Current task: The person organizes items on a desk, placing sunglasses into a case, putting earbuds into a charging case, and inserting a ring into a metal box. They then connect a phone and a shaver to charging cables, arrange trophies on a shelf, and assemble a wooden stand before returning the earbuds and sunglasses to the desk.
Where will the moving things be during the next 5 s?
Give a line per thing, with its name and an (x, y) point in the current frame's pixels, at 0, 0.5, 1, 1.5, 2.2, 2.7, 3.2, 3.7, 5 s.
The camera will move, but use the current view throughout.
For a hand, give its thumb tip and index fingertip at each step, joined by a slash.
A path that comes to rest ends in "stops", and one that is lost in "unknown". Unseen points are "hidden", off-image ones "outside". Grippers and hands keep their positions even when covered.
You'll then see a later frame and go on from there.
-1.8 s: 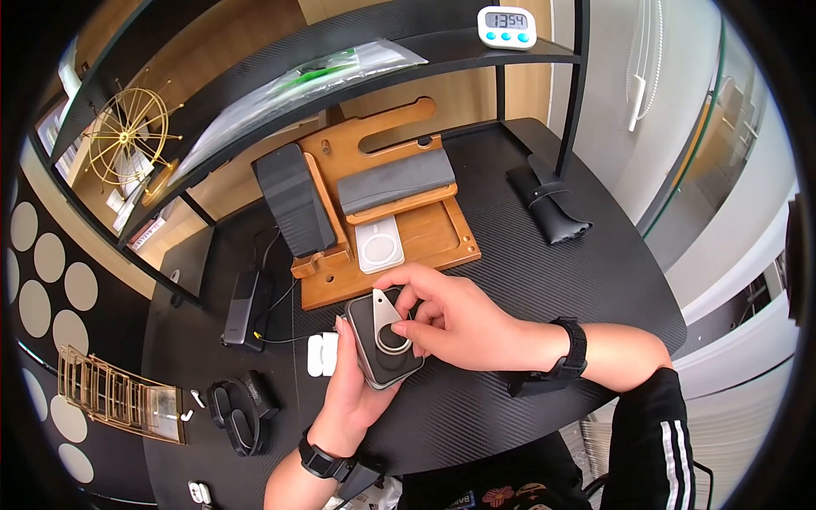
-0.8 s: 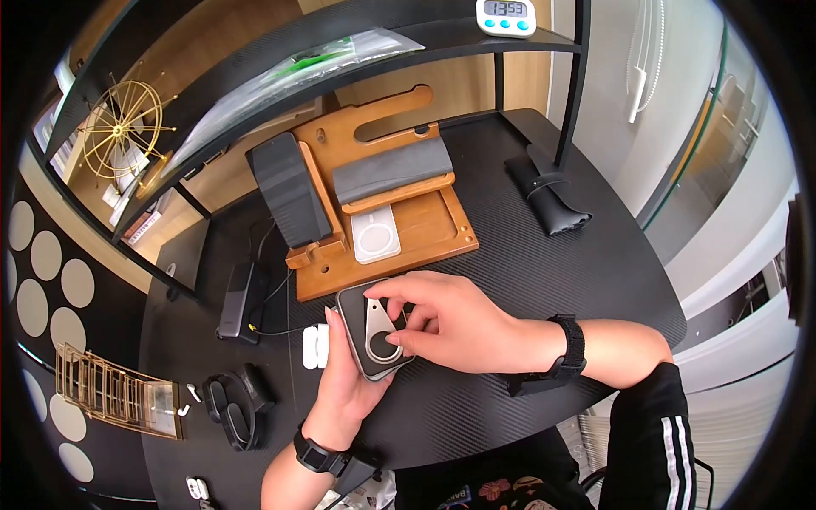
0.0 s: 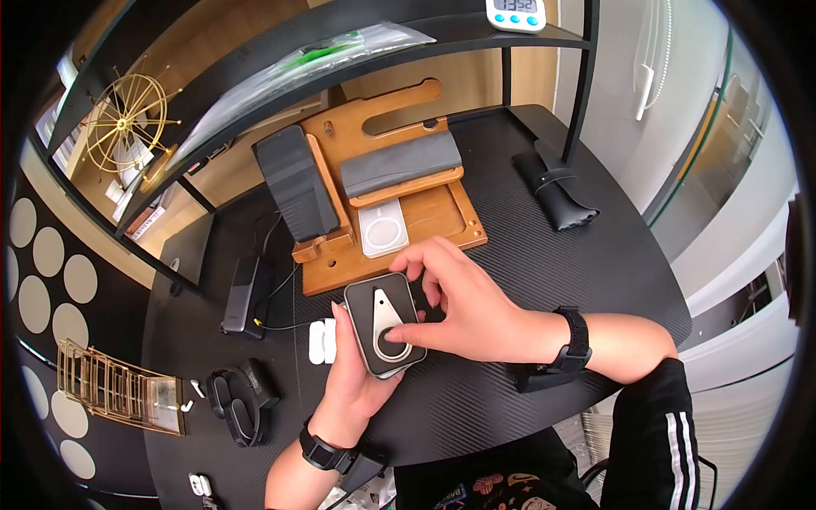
silver teardrop-shaped metal ring: (388, 326) (391, 332) (392, 336) (396, 337) (376, 340) (385, 332) (383, 324) (391, 334) hidden
metal tin base with black foam insert: (385, 324) (389, 330) (391, 334) (395, 335) (376, 337) (386, 328) (382, 320) (395, 337) (395, 326)
silver metal tin lid: hidden (396, 342) (396, 343) (400, 343) (396, 344) (420, 330) (434, 249) (382, 297) (394, 322)
left hand: (326, 300)/(392, 290) (330, 302)/(401, 296) (336, 302)/(400, 299) (342, 304)/(406, 302) (330, 305)/(399, 301) (332, 305)/(409, 292) (325, 304)/(389, 281) (325, 305)/(393, 287) (335, 304)/(401, 283)
right hand: (402, 335)/(392, 268) (395, 357)/(380, 283) (394, 348)/(380, 292) (394, 347)/(382, 295) (395, 296)/(380, 303) (405, 293)/(425, 288) (443, 219)/(435, 177) (426, 304)/(408, 302) (422, 352)/(386, 288)

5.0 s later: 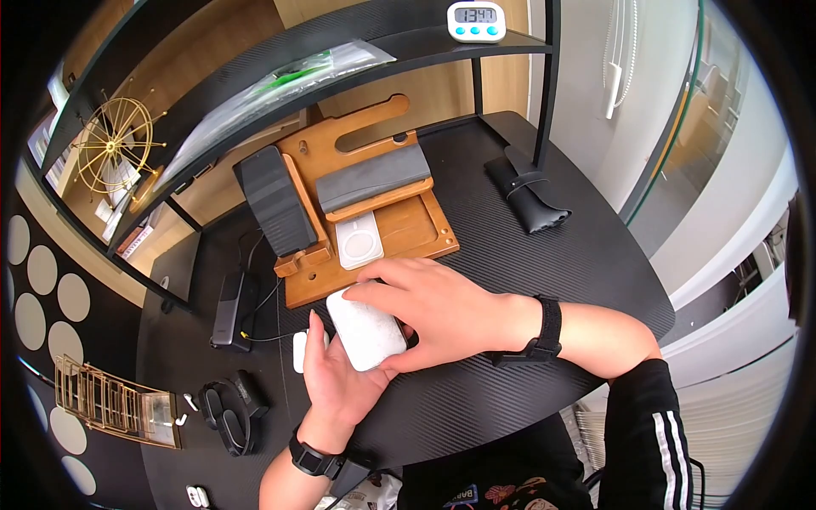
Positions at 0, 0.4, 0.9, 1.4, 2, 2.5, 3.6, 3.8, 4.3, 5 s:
metal tin base with black foam insert: (370, 333) (370, 330) (371, 332) (370, 310) (371, 306) (372, 307) (398, 244) (413, 233) (401, 234) (398, 227)
silver metal tin lid: (366, 328) (367, 324) (369, 328) (369, 307) (370, 304) (369, 306) (397, 241) (413, 230) (402, 231) (397, 224)
left hand: (313, 313)/(374, 292) (315, 314)/(376, 292) (378, 350)/(378, 301) (377, 336)/(373, 297) (372, 327)/(370, 297) (384, 329)/(380, 305) (369, 326)/(376, 309) stops
right hand: (395, 356)/(357, 297) (392, 353)/(359, 289) (378, 306)/(370, 267) (379, 279)/(385, 275) (376, 295)/(383, 292) (373, 292)/(383, 296) (403, 244)/(423, 254) (418, 232)/(432, 237) (420, 250)/(420, 222) (426, 242)/(415, 229)

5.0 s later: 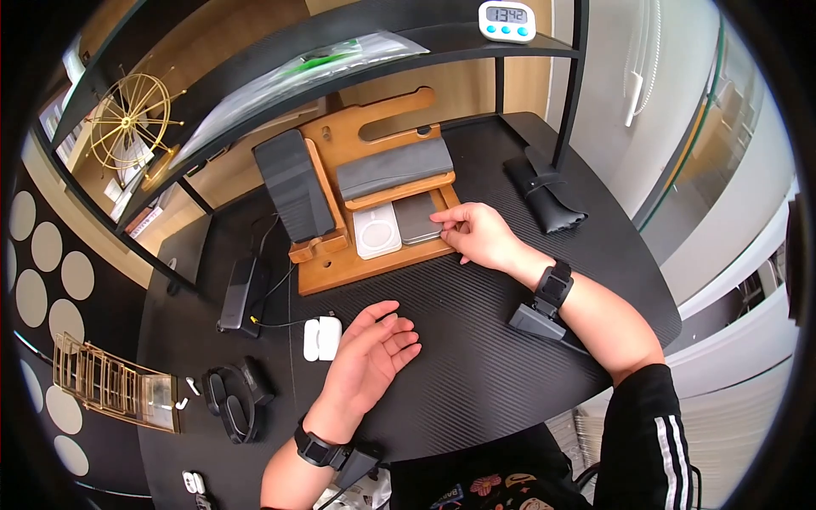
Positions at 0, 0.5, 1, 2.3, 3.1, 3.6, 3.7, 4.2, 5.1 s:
white earbud charging case: (323, 338) (323, 338) (323, 338) (323, 338) (338, 343) (337, 345) (337, 345) (345, 341) (462, 203)
left hand: (385, 319)/(395, 305) (395, 320)/(400, 316) (413, 336)/(422, 339) (349, 412)/(322, 354) (358, 430)/(338, 363) (358, 429)/(334, 356) (356, 428)/(321, 349) (348, 420)/(302, 338) (336, 399)/(329, 351)
right hand: (445, 236)/(434, 222) (427, 239)/(458, 257) (416, 306)/(432, 309) (403, 308)/(399, 296) (355, 353)/(344, 328) (355, 356)/(334, 327) (355, 358)/(336, 328) (346, 346)/(339, 326) (467, 199)/(464, 193)

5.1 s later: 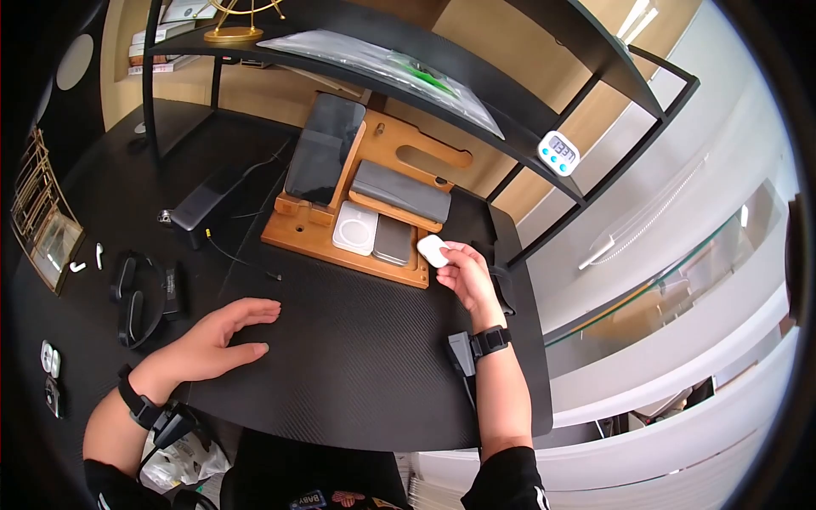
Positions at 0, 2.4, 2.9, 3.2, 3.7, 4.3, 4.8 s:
white earbud charging case: (433, 251) (440, 245) (433, 249) (440, 251) (437, 272) (377, 273) (290, 240)
right hand: (443, 251)/(442, 245) (454, 246)/(452, 245) (449, 247)/(440, 242) (456, 246)/(441, 242) (444, 237)/(431, 245) (366, 294)/(358, 255) (277, 258)/(284, 220)

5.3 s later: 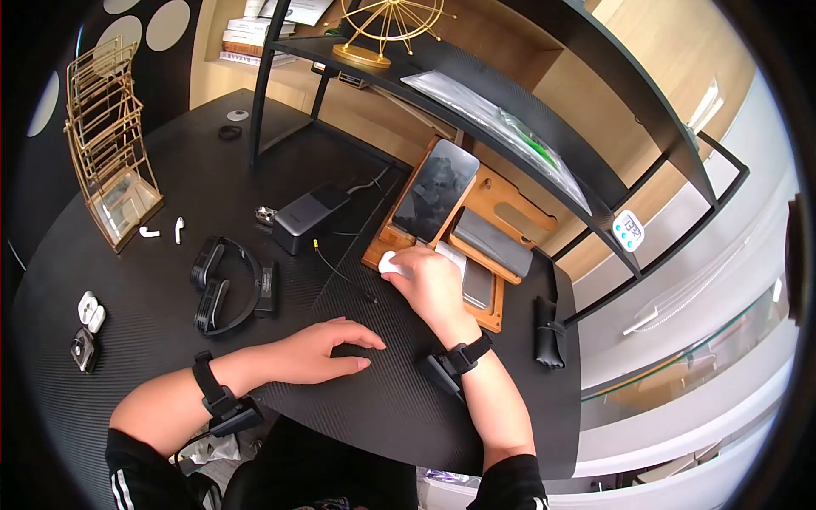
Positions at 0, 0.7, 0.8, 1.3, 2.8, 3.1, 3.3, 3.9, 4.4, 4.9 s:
left hand: (365, 367)/(383, 348) (365, 367)/(382, 349) (365, 366)/(382, 348) (366, 367)/(383, 349) (365, 368)/(382, 353) (363, 369)/(381, 354) (367, 365)/(380, 351) (152, 230)/(144, 215) (160, 240)/(154, 229) (181, 215)/(174, 223)
right hand: (391, 277)/(399, 264) (395, 264)/(393, 262) (394, 262)/(392, 260) (393, 274)/(390, 271) (397, 304)/(393, 274) (397, 306)/(387, 296) (399, 308)/(393, 310) stops

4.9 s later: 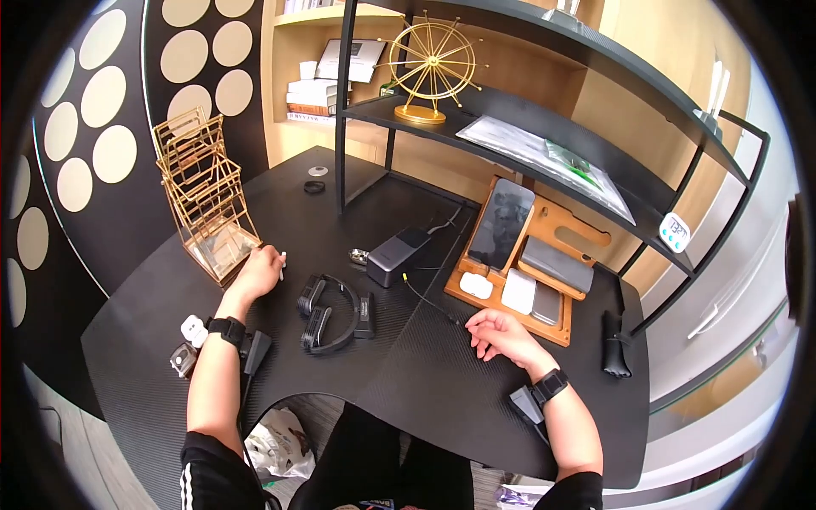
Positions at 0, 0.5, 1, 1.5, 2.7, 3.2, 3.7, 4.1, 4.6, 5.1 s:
white earbud charging case with open lid: (194, 330) (194, 330) (194, 330) (194, 330) (194, 330) (194, 330) (194, 330) (198, 328) (207, 334) (315, 372)
white earbud: hidden hidden hidden hidden (109, 239) (107, 257) (112, 256) (106, 260) (109, 259) (216, 282)
white earbud: (282, 270) (293, 259) (292, 268) hidden (120, 245) (114, 238) (124, 243) (117, 244) (118, 240) (232, 257)
left hand: (283, 257)/(276, 263) (288, 270)/(278, 264) (292, 268)/(284, 263) (300, 277)/(299, 274) (120, 227)/(125, 214) (118, 237)/(118, 232) (123, 237)/(123, 235) (116, 237)/(115, 237) (121, 235)/(118, 236) (231, 246)/(241, 244)
right hand: (475, 329)/(468, 329) (475, 332)/(468, 329) (473, 329)/(469, 328) (473, 325)/(468, 325) (229, 333)/(230, 318) (185, 342)/(200, 306) (196, 342)/(210, 333) (201, 332)/(214, 331) (211, 327)/(215, 323) (331, 366)/(325, 351)

